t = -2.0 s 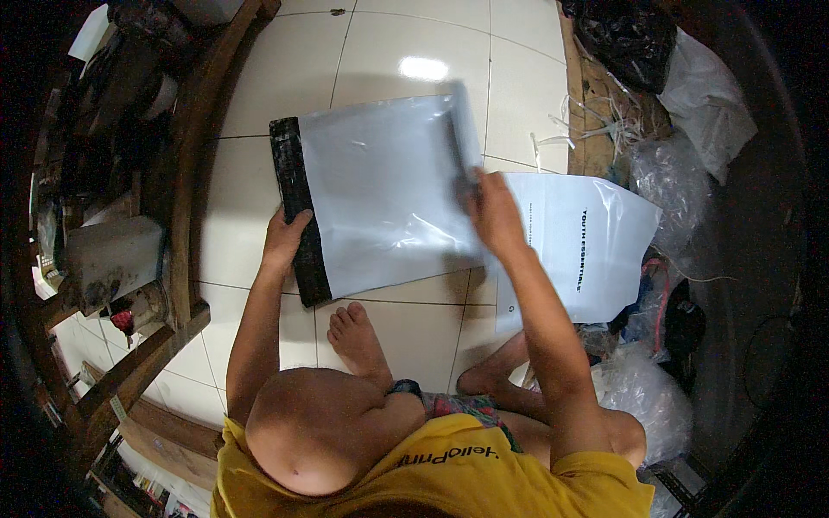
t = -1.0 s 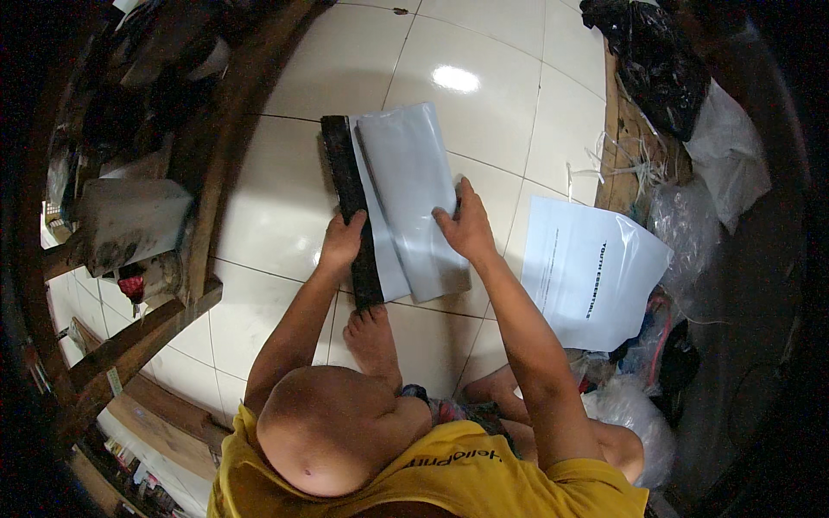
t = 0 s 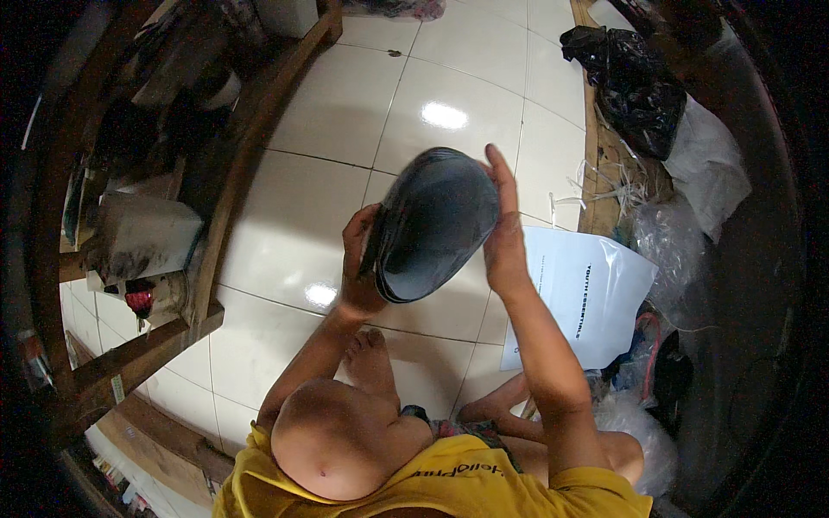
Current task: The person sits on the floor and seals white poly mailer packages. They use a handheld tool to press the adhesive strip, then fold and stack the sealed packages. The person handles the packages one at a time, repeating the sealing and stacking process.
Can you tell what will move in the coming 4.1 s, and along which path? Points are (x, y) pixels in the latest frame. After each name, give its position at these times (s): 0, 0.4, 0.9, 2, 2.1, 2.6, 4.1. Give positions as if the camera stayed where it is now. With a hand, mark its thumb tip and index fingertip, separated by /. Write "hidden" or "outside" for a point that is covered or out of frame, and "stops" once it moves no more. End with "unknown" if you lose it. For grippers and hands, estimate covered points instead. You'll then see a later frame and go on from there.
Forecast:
stack of plain white mailers with black flaps: (431, 224) (351, 235) (483, 182) (435, 178) (429, 198) (391, 217) (438, 219)
left hand: (412, 254)/(381, 211) (408, 253)/(388, 205) (411, 255)/(397, 201) (371, 224)/(371, 228) (361, 218)/(359, 227) (344, 227)/(337, 236) (372, 280)/(378, 247)
right hand: (509, 212)/(487, 151) (303, 281)/(304, 122) (302, 296)/(294, 135) (451, 238)/(469, 219) (479, 219)/(502, 197) (407, 254)/(410, 248) (431, 290)/(428, 280)

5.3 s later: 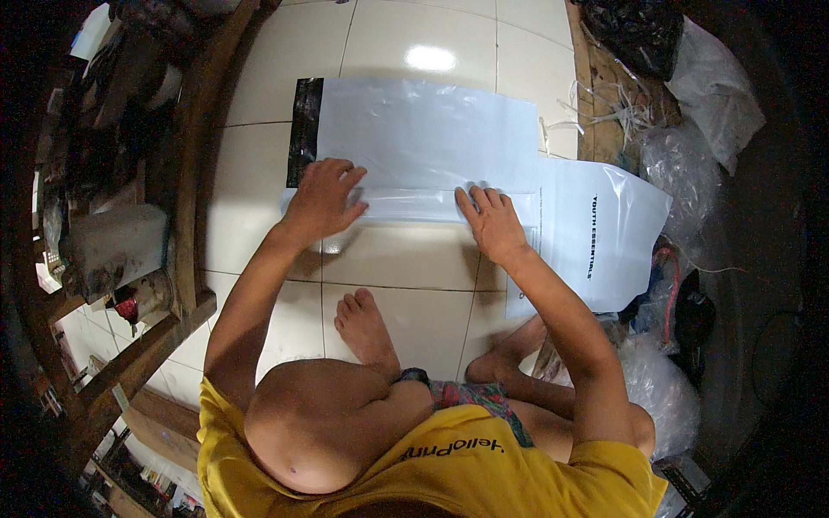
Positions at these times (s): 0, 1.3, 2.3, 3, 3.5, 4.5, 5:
stack of plain white mailers with black flaps: (414, 153) (413, 143) (398, 18) (470, 111) (483, 164) (503, 144) (534, 101)
left hand: (356, 200)/(358, 177) (393, 169)/(403, 146) (431, 167)/(334, 94) (445, 209)/(396, 125) (446, 199)/(418, 140) (451, 193)/(412, 125) (436, 178)/(416, 121)
right hand: (478, 220)/(463, 191) (452, 185)/(436, 150) (394, 233)/(379, 151) (517, 254)/outside (336, 106)/outside (339, 41)/outside unknown

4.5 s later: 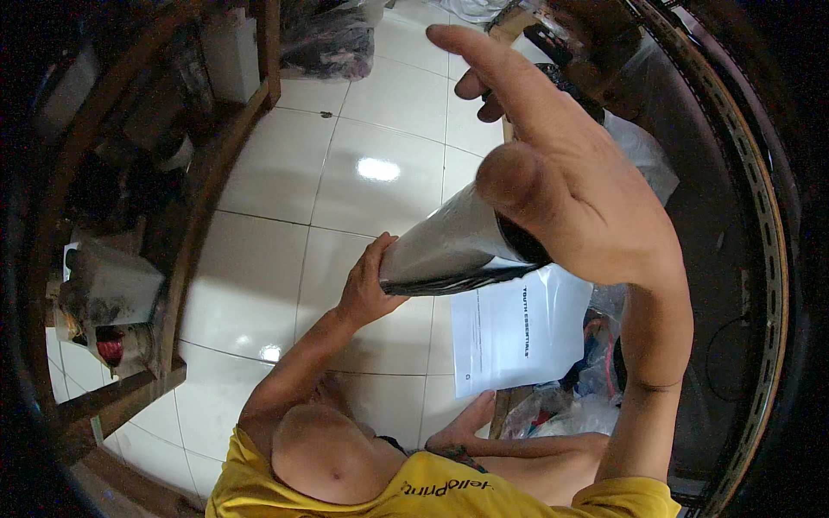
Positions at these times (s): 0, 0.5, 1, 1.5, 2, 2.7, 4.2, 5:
stack of plain white mailers with black flaps: (453, 249) (476, 214) (383, 274) (405, 273) (393, 279) (368, 272) (477, 214) hidden
left hand: (411, 290)/(385, 234) (398, 278)/(385, 231) (378, 295)/(369, 258) (414, 331)/(414, 321) (353, 296)/(346, 279) (286, 255)/(280, 236) (397, 129)/(395, 130) unknown
right hand: (447, 196)/(434, 78) (607, 121)/(559, 33) (396, 279)/(396, 276) (421, 291)/(422, 289) (417, 301)/(418, 298) (418, 299)/(420, 296) (545, 220)/(544, 213) unknown

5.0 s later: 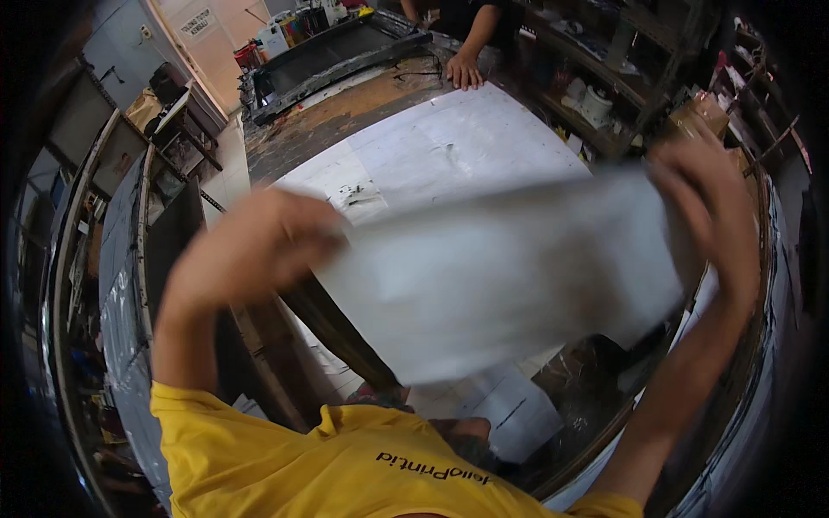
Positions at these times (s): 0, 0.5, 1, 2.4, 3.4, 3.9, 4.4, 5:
stack of plain white mailers with black flaps: (499, 265) (294, 73) (373, 161) hidden hidden hidden hidden hidden
stack of white Youth Essentials printed mailers: (512, 412) (512, 412) (512, 412) (508, 410) (486, 383) (494, 382) (484, 385) (483, 387)
left hand: (321, 247)/(342, 234) (184, 135)/(199, 112) (294, 250)/(303, 235) (486, 387)/(486, 379) (456, 348)/(459, 342) (465, 344)/(465, 344) stops
right hand: (697, 190)/(695, 172) (409, 29)/(411, 23) (433, 184)/(435, 189) (533, 449)/(539, 452) (504, 427)/(512, 427) (520, 419)/(523, 418) (526, 409)/(530, 414) (530, 410)/(534, 412)

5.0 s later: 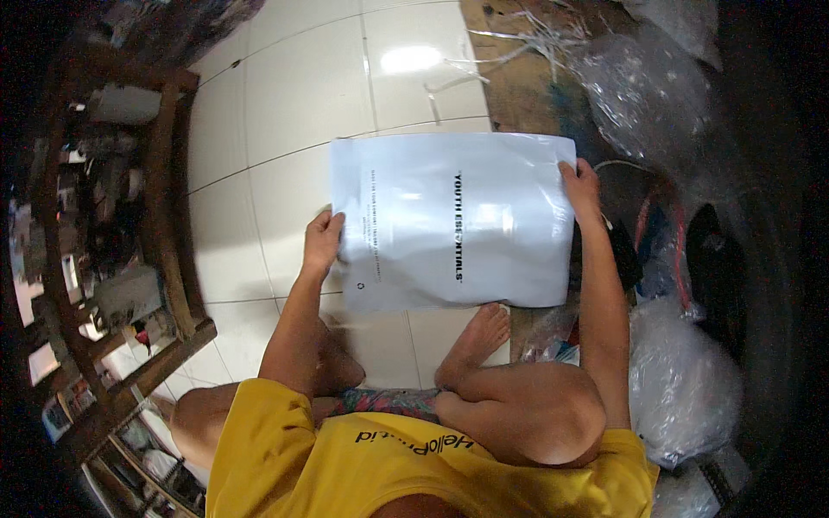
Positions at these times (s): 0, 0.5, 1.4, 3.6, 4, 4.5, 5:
left hand: (342, 214)/(348, 218) (358, 190)/(359, 188) unknown
right hand: (562, 165)/(569, 162) (415, 156)/(393, 119) unknown

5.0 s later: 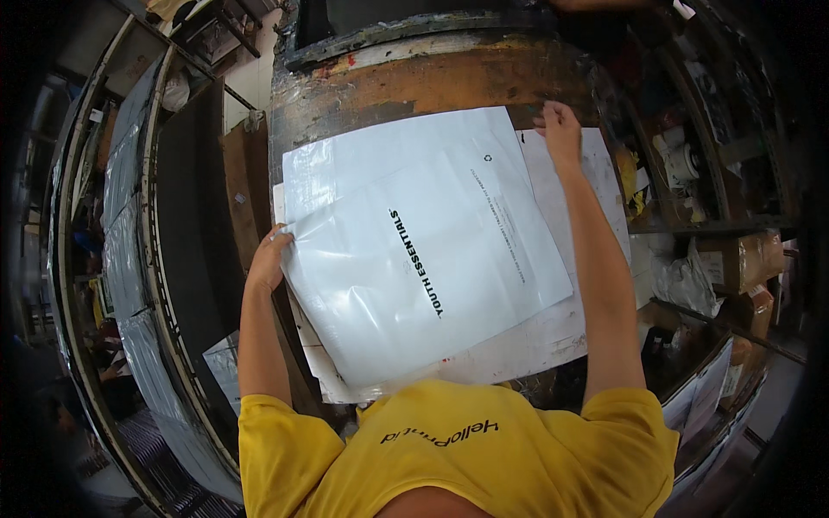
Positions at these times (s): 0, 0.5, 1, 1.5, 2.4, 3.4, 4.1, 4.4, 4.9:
stack of white Youth Essentials printed mailers: (417, 262) (416, 260) (422, 257) (419, 191) (419, 204) (413, 193) (411, 190) (403, 162) (405, 149)
left hand: (289, 236)/(293, 224) (298, 223)/(301, 211) (295, 251)/(299, 238) (298, 168)/(292, 164) (303, 196)/(295, 186) (299, 192)/(288, 178) (298, 200)/(291, 181) (287, 170)/(277, 151) (298, 174)/(289, 160)
right hand: (545, 106)/(543, 106) (535, 223)/(554, 202) (548, 224)/(550, 223) (556, 190)/(555, 191) (549, 196)/(552, 194) (538, 188)/(543, 180) (544, 185)/(548, 172) (540, 140)/(544, 132) (529, 140)/(533, 131)

